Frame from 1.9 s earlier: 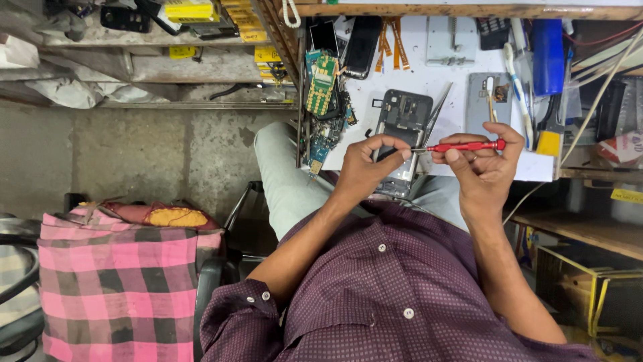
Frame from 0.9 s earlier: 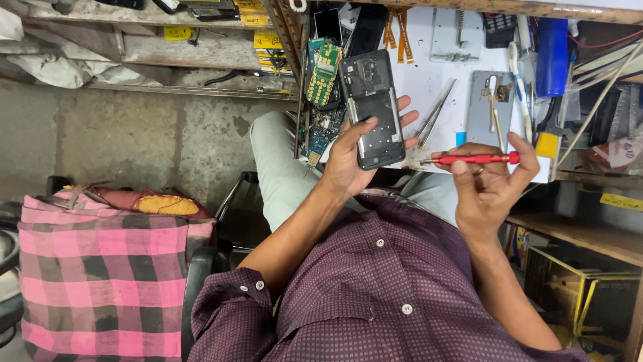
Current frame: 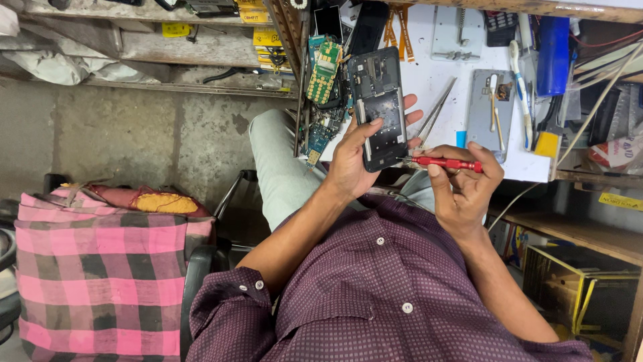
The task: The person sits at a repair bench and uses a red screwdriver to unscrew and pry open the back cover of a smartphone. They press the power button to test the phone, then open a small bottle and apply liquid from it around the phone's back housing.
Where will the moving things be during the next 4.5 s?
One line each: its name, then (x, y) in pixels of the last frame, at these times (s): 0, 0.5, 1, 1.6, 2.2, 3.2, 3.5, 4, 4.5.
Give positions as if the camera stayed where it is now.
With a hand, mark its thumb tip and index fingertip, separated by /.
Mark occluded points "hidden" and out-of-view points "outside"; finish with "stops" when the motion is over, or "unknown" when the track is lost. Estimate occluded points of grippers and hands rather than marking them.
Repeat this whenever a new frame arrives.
black smartphone: (379, 109) (379, 108) (380, 107) (375, 108) (372, 108) (369, 110) (376, 120) (389, 134) (400, 137)
red screwdriver: (444, 163) (436, 163) (434, 163) (425, 162) (418, 162) (530, 128) (503, 116) (491, 121) (458, 131)
left hand: (377, 121)/(391, 88) (377, 117)/(396, 90) (377, 115)/(400, 91) (370, 114)/(393, 90) (368, 114)/(391, 90) (371, 111)/(384, 92) (379, 122)/(374, 101) (395, 136)/(387, 98) (408, 142)/(412, 136)
right hand: (433, 168)/(472, 144) (436, 167)/(460, 145) (432, 161)/(460, 148) (420, 162)/(444, 149) (414, 161)/(441, 148) (519, 121)/(572, 123) (497, 113)/(531, 119) (493, 120)/(518, 113) (466, 127)/(489, 115)

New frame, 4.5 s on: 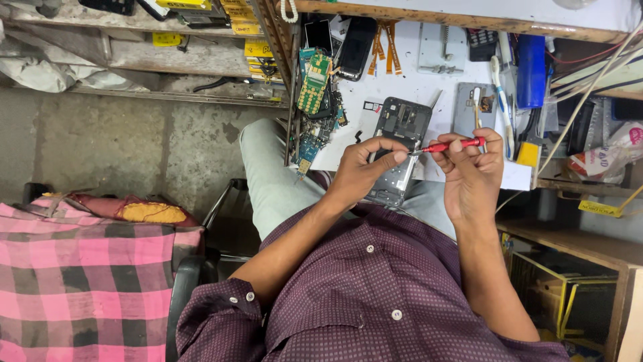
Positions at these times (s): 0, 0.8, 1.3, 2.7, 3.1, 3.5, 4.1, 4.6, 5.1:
black smartphone: (395, 151) (393, 149) (392, 148) (378, 146) (373, 151) (376, 153) (383, 156) stops
red screwdriver: (449, 146) (455, 151) (451, 151) (476, 146) (463, 129) (449, 128) (444, 123) (437, 112) (429, 115)
left hand: (402, 156)/(406, 150) (401, 161)/(400, 156) (400, 158)/(401, 152) (375, 154)/(388, 126) (376, 159)/(396, 138) (381, 162)/(401, 137) (388, 162)/(408, 140) (392, 158)/(413, 144) (389, 156)/(410, 144)
right hand: (457, 142)/(477, 131) (453, 153)/(482, 145) (449, 153)/(477, 142) (471, 149)/(509, 127) (455, 133)/(496, 122) (441, 132)/(472, 122) (439, 124)/(469, 114) (440, 118)/(459, 102) (432, 118)/(456, 106)

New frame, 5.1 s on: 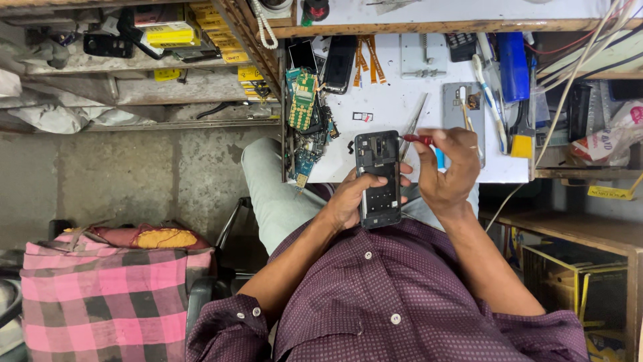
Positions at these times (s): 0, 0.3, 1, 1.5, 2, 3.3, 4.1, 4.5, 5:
black smartphone: (379, 179) (381, 181) (378, 179) (381, 180) (380, 178) (317, 165) (385, 119) (374, 127) (380, 119)
red screwdriver: (417, 139) (421, 139) (416, 134) (420, 134) (421, 135) (451, 108) (470, 99) stops
metal tweezers: (415, 121) (415, 121) (415, 121) (415, 121) (415, 121) (422, 105) (453, 91) stops
left hand: (384, 180)/(403, 164) (385, 182)/(404, 166) (384, 180)/(404, 169) (386, 179)/(404, 168) (386, 176)/(403, 169) (275, 145)/(324, 125) (388, 121)/(382, 93) (385, 123)/(375, 100) (397, 129)/(381, 87)
right hand: (421, 140)/(441, 130) (424, 139)/(442, 129) (417, 135)/(436, 126) (418, 133)/(431, 124) (416, 136)/(438, 122) (410, 137)/(413, 120) (371, 167)/(390, 118) (379, 159)/(384, 127) (441, 128)/(442, 110)

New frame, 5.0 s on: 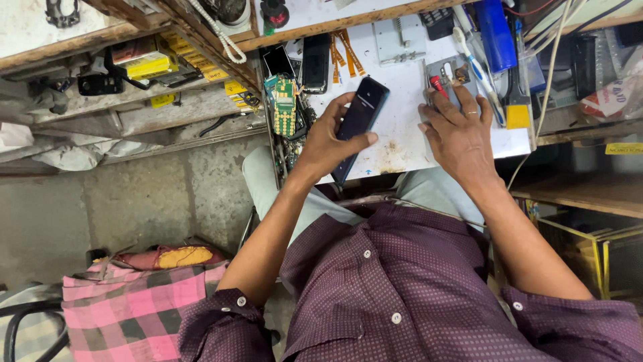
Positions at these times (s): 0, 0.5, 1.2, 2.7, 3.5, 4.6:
black smartphone: (359, 129) (400, 125) (383, 126) (399, 125) (391, 135) (394, 130)
left hand: (375, 138)/(356, 95) (393, 156)/(384, 103) (401, 121)/(373, 89) (384, 111)/(376, 78) (374, 108)/(370, 91) (386, 113)/(362, 82)
right hand: (424, 127)/(422, 109) (428, 136)/(424, 118) (419, 131)/(412, 115) (433, 124)/(387, 125) (423, 135)/(376, 133) (420, 141)/(386, 131)

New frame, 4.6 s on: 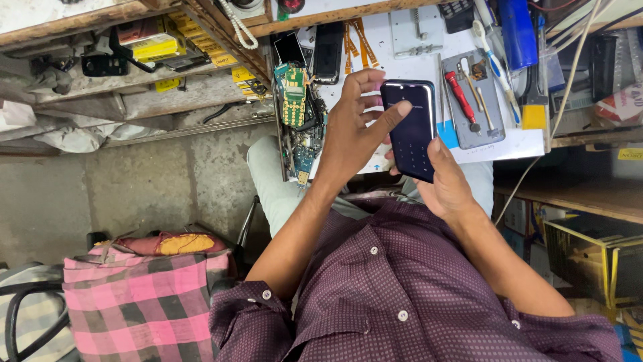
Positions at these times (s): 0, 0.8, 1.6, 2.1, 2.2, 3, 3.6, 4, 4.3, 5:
black smartphone: (411, 129) (410, 119) (472, 110) (475, 110) (473, 109) (466, 111) (436, 119) (424, 125) (419, 130) (404, 133)
left hand: (405, 111)/(381, 78) (418, 128)/(384, 83) (432, 167)/(387, 92) (431, 168)/(386, 96) (434, 167)/(386, 95) (436, 160)/(390, 91) (448, 150)/(402, 78) (443, 143)/(398, 76) (417, 124)/(383, 76) (385, 117)/(379, 84)
right hand: (438, 141)/(400, 129) (435, 151)/(422, 114) (483, 164)/(455, 96) (485, 164)/(459, 103) (484, 162)/(458, 102) (478, 161)/(450, 99) (455, 162)/(426, 117) (449, 165)/(418, 121) (459, 137)/(409, 118) (443, 126)/(387, 128)

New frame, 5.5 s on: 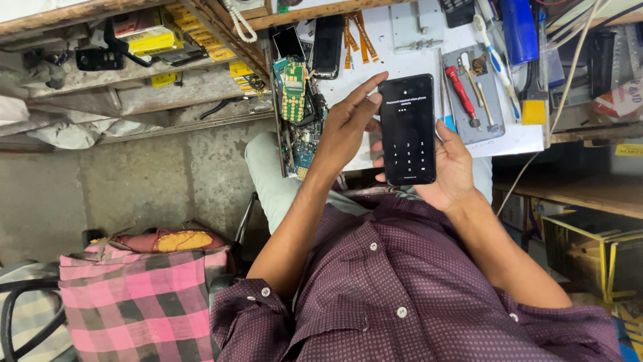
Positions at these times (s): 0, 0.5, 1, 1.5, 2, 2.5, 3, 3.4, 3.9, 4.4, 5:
black smartphone: (408, 130) (414, 131) (414, 130) (421, 109) (414, 112) (398, 115) (334, 88) (395, 150) (310, 121) (346, 130) (391, 127)
left hand: (379, 99)/(387, 75) (395, 111)/(391, 74) (395, 113)/(387, 74) (428, 161)/(389, 94) (400, 152)/(379, 96) (381, 150)/(367, 97) (339, 133)/(312, 77) (371, 186)/(368, 128) (312, 163)/(279, 112) (341, 169)/(319, 114) (370, 155)/(372, 104)
right hand: (442, 121)/(388, 123) (447, 122)/(393, 126) (444, 120)/(394, 121) (443, 119)/(417, 99) (428, 127)/(420, 115) (423, 131)/(423, 124) (479, 114)/(482, 112) (460, 123)/(461, 115) (362, 144)/(357, 132) (403, 108)/(399, 98) (519, 106)/(523, 102)

